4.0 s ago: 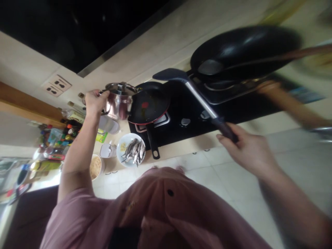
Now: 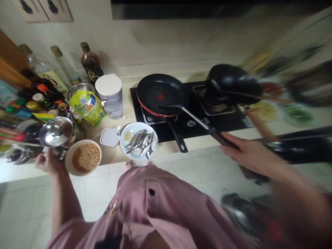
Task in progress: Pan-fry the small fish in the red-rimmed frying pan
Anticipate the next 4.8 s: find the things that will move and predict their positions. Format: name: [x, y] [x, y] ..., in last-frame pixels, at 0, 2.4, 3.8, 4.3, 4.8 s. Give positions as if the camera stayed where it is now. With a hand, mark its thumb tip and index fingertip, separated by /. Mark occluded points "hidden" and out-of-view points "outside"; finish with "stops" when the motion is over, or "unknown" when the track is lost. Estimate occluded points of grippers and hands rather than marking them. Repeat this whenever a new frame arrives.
black spatula with steel shaft: [196, 119] hidden hidden [189, 107] [189, 107]
white plate of small fish and ginger: [139, 141] [140, 143] [144, 158] [145, 152] [149, 149]
small silver fish: hidden hidden [161, 106] [161, 118] [161, 118]
left hand: [53, 151]/[47, 157] [139, 161]/[132, 155] [142, 178]/[131, 168] [142, 174]/[131, 163] [146, 167]/[135, 157]

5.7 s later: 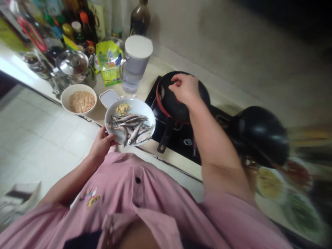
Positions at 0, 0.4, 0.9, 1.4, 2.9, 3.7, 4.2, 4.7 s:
white plate of small fish and ginger: [130, 122] [135, 122] [141, 124] [142, 123] [138, 122] [135, 122] [139, 120] [141, 122]
small silver fish: hidden hidden hidden hidden [137, 118] [173, 90] [169, 92] [169, 92]
left hand: [118, 136]/[116, 126] [123, 134]/[121, 123] [128, 135]/[127, 124] [129, 134]/[128, 123] [126, 135]/[124, 123] [123, 134]/[120, 124] [126, 133]/[124, 121] [128, 133]/[127, 122]
right hand: [169, 88]/[167, 83] [143, 122]/[140, 119] [149, 121]/[147, 120] [150, 123]/[148, 121] [144, 120]/[141, 119] [173, 90]/[172, 93] [147, 113]/[144, 112] [155, 119]/[153, 120]

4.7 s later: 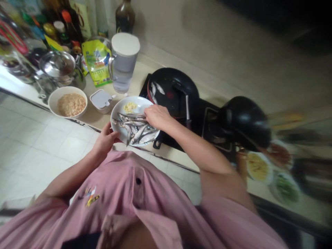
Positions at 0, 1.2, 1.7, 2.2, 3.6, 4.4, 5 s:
white plate of small fish and ginger: [135, 121] [134, 122] [136, 123] [130, 119] [126, 122] [132, 117] [141, 116]
small silver fish: [136, 116] [161, 100] stops
small silver fish: hidden [132, 119] [149, 108] [168, 104] stops
small silver fish: hidden hidden hidden hidden hidden [136, 116] [148, 110]
left hand: [123, 133]/[120, 122] [120, 134]/[119, 123] [122, 134]/[120, 122] [118, 131]/[115, 120] [115, 133]/[112, 124] [117, 126]/[118, 116] [126, 126]/[124, 115]
right hand: [148, 116]/[146, 118] [139, 120]/[138, 121] [155, 110]/[155, 111] [172, 101]/[172, 102] unknown

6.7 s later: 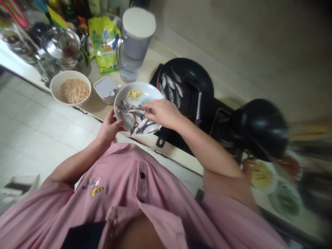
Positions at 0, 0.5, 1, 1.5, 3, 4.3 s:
small silver fish: [137, 111] [176, 90] [179, 96] hidden [179, 98] [179, 98]
small silver fish: hidden hidden hidden hidden [149, 119] [180, 105]
right hand: [147, 115]/[144, 112] [179, 96]/[176, 97] [180, 101]/[179, 97] [163, 104]/[158, 99] [188, 104]/[192, 100] [191, 108]/[186, 109]

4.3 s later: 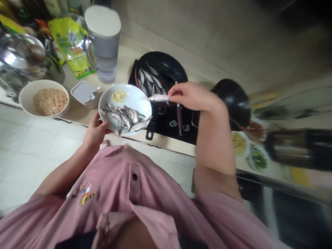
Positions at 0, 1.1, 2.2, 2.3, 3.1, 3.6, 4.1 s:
black spatula with steel shaft: [177, 98] [179, 92] [178, 89] [177, 89] [186, 105] [186, 108] [192, 107]
white plate of small fish and ginger: [125, 109] [119, 106] [116, 105] [116, 104] [114, 102] [120, 101] [124, 101]
left hand: [112, 123]/[109, 112] [106, 121]/[101, 112] [104, 121]/[97, 112] [104, 120]/[97, 112] [101, 118]/[95, 109] [106, 118]/[99, 108] [109, 117]/[103, 107]
right hand: [169, 99]/[165, 100] [182, 122]/[187, 114] [184, 117]/[186, 116] [183, 117]/[185, 116] [186, 130]/[187, 130] [187, 131]/[194, 128] [184, 122]/[184, 117]

